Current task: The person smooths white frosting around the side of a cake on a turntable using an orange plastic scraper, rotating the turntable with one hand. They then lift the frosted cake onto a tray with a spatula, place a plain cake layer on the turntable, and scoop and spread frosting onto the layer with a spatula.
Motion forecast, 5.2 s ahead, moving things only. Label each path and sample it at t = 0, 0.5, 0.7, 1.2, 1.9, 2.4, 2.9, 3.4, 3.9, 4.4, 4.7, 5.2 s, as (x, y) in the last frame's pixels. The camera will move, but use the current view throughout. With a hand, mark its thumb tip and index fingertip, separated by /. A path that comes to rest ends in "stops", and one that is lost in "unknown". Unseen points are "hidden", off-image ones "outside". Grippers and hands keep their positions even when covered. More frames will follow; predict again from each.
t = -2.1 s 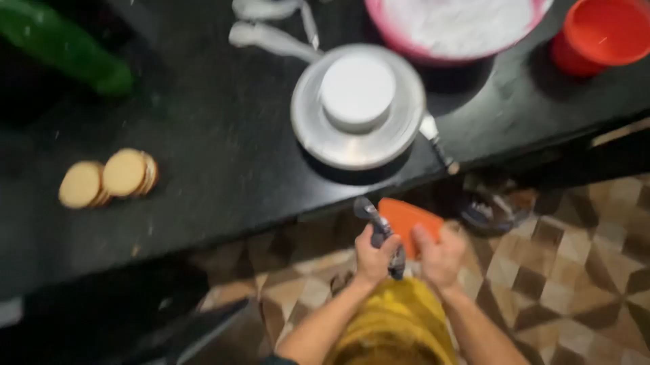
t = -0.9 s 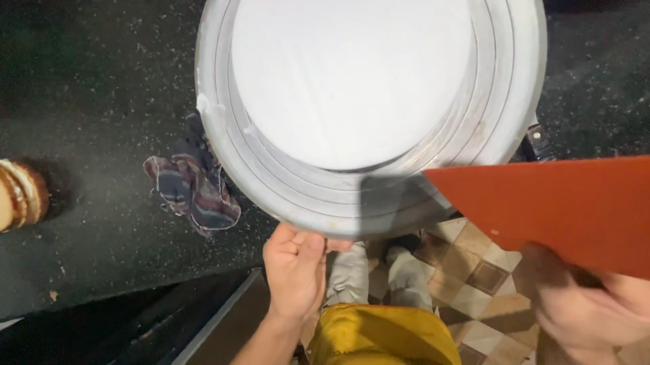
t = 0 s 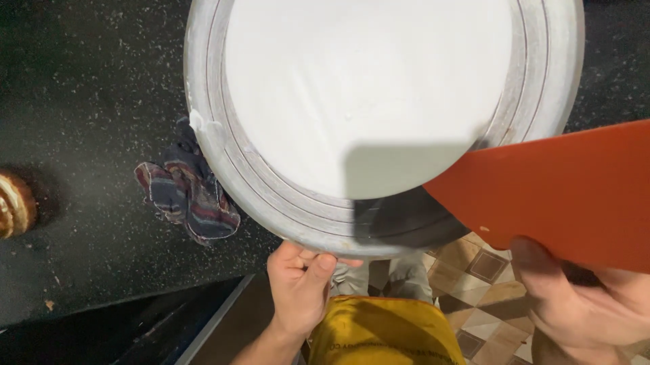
orange plastic scraper: (554, 193) (552, 204) (552, 213) (551, 193) (555, 208) (554, 200) (558, 221) (556, 200) (549, 212) (549, 197) (556, 227) (561, 206)
metal cake turntable: (381, 114) (378, 115) (381, 115) (384, 118) (394, 121) (399, 129) (403, 130) (400, 131) (389, 126) (397, 132) (400, 133) (408, 136)
white frosted cake: (368, 89) (364, 89) (368, 90) (370, 91) (384, 96) (392, 104) (396, 106) (392, 106) (380, 100) (391, 107) (394, 108) (402, 110)
left hand: (328, 255)/(338, 235) (305, 250)/(312, 229) (314, 252)/(320, 231) (323, 254)/(333, 236) (312, 250)/(321, 228) (325, 260)/(337, 240) (313, 262)/(323, 237) (323, 261)/(335, 240) (303, 257)/(315, 236) (319, 259)/(335, 246) (292, 251)/(306, 239) (322, 258)/(336, 241)
right hand: (525, 230)/(540, 217) (532, 243)/(535, 229) (533, 242)/(532, 231) (527, 232)/(544, 218) (543, 250)/(553, 242) (539, 246)/(548, 231) (543, 269)/(541, 262) (542, 248)/(548, 236) (545, 258)/(544, 245) (537, 244)/(536, 234) (554, 268)/(555, 253) (548, 255)/(551, 242)

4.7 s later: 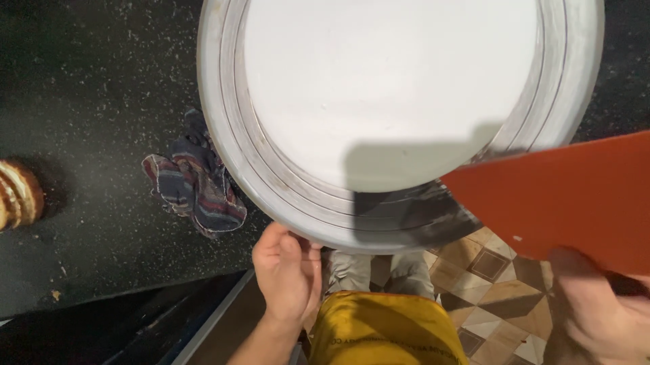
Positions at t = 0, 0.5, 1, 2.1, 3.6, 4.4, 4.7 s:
orange plastic scraper: (561, 201) (566, 180) (563, 195) (559, 190) (564, 184) (569, 175) (570, 197)
metal cake turntable: (398, 112) (406, 114) (402, 113) (401, 112) (406, 111) stops
white frosted cake: (390, 85) (398, 87) (395, 84) (391, 85) (400, 82) stops
left hand: (293, 238)/(307, 225) (324, 244)/(337, 226) (308, 242)/(320, 223) (317, 241)/(327, 225) (305, 233)/(315, 222) (325, 241)/(334, 222) (309, 239)/(319, 223)
right hand: (559, 242)/(560, 228) (553, 229)/(556, 217) (555, 247)/(561, 230) (553, 244)/(551, 235) (563, 237)/(560, 229) (555, 227)/(557, 215) (552, 242)/(556, 234)

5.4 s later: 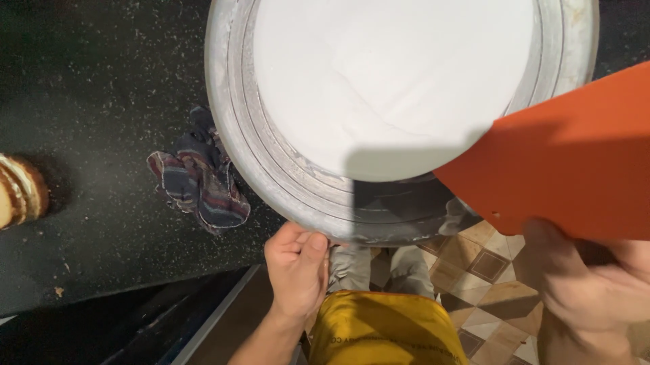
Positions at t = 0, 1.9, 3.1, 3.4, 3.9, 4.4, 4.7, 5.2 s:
orange plastic scraper: (557, 160) hidden (571, 157) (598, 214) (547, 230) (494, 235) (489, 230) (491, 227)
metal cake turntable: (401, 109) (403, 98) (402, 103) (399, 97) (380, 110) (398, 114) stops
white frosted cake: (393, 79) (395, 65) (393, 70) (395, 64) (401, 62) (426, 64) stops
left hand: (318, 238)/(328, 222) (313, 232)/(321, 218) (317, 236)/(326, 220) (332, 239)/(334, 220) (338, 220)/(337, 208) (357, 221)/(355, 215) (363, 223)/(360, 217) (366, 224)/(361, 216)

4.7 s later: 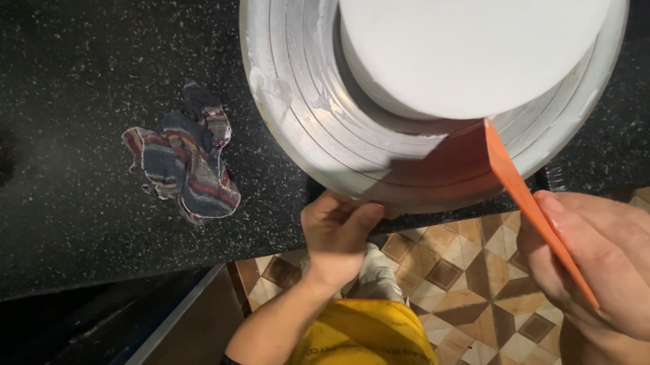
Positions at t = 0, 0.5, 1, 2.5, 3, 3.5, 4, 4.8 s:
orange plastic scraper: (533, 211) (535, 208) (581, 210) (559, 224) (552, 210) (577, 212) (553, 224) (579, 222)
white frosted cake: (467, 53) (468, 55) (455, 47) (464, 52) (463, 50) (455, 49) (468, 50) (467, 51)
left hand: (378, 207)/(374, 200) (379, 208)/(375, 199) (354, 205)/(352, 193) (358, 208)/(359, 199) (368, 211)/(370, 204) (341, 203)/(344, 192) (366, 213)/(368, 202) (361, 213)/(360, 204)
right hand: (538, 221)/(550, 201) (542, 216)/(549, 197) (566, 233)/(555, 219) (541, 241)/(549, 221) (533, 215)/(548, 201) (555, 237)/(549, 219) (536, 233)/(548, 214) (560, 227)/(557, 211)

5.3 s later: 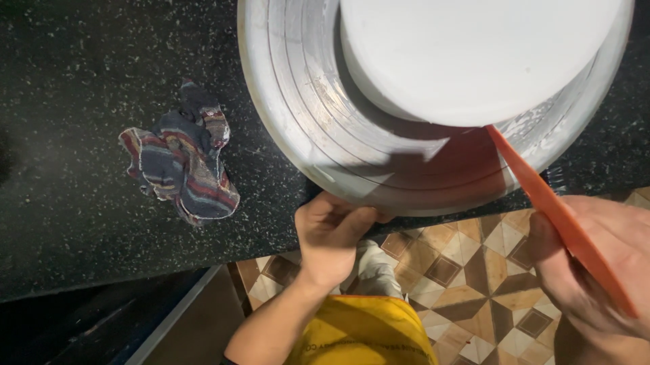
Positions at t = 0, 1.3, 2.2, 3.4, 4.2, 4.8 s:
white frosted cake: (474, 56) (473, 52) (472, 57) (463, 64) stops
left hand: (371, 211)/(371, 199) (367, 207)/(367, 202) (359, 204)/(362, 195) (351, 208)/(350, 199) (348, 205)/(349, 196) (357, 210)/(358, 205)
right hand: (540, 217)/(547, 204) (538, 217)/(552, 200) (544, 237)/(546, 222) (538, 230)/(537, 221) (539, 232)/(543, 219) (538, 223)/(530, 212)

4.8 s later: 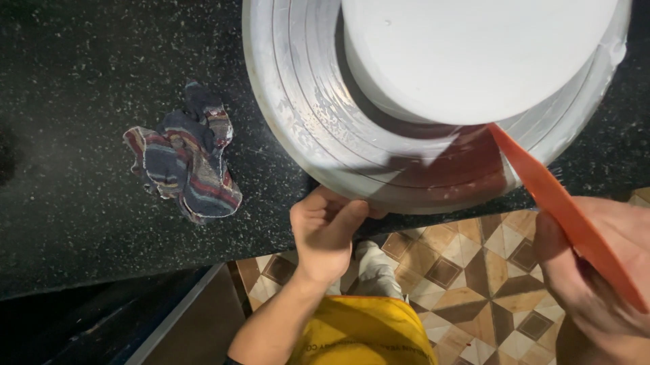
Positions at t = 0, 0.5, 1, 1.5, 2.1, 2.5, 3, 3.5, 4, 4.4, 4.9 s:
orange plastic scraper: (567, 213) (567, 214) (569, 210) (564, 207) (568, 209) (557, 220) (553, 221) (566, 210) (556, 217) (557, 221) (573, 213)
left hand: (363, 204)/(364, 199) (363, 205)/(365, 198) (354, 199)/(352, 192) (360, 202)/(362, 196) (355, 203)/(348, 198) (358, 208)/(357, 199) (359, 208)/(358, 201) (345, 203)/(345, 191) (355, 207)/(355, 196) (340, 196)/(343, 189) (345, 197)/(347, 192)
right hand: (548, 217)/(539, 206) (548, 210)/(541, 209) (548, 221)/(548, 209) (540, 203)/(543, 197) (532, 243)/(522, 239) (539, 222)/(535, 205) (535, 221)/(555, 205) (555, 238)/(542, 230) (532, 218)/(530, 211) (543, 227)/(542, 217) (550, 233)/(537, 220)

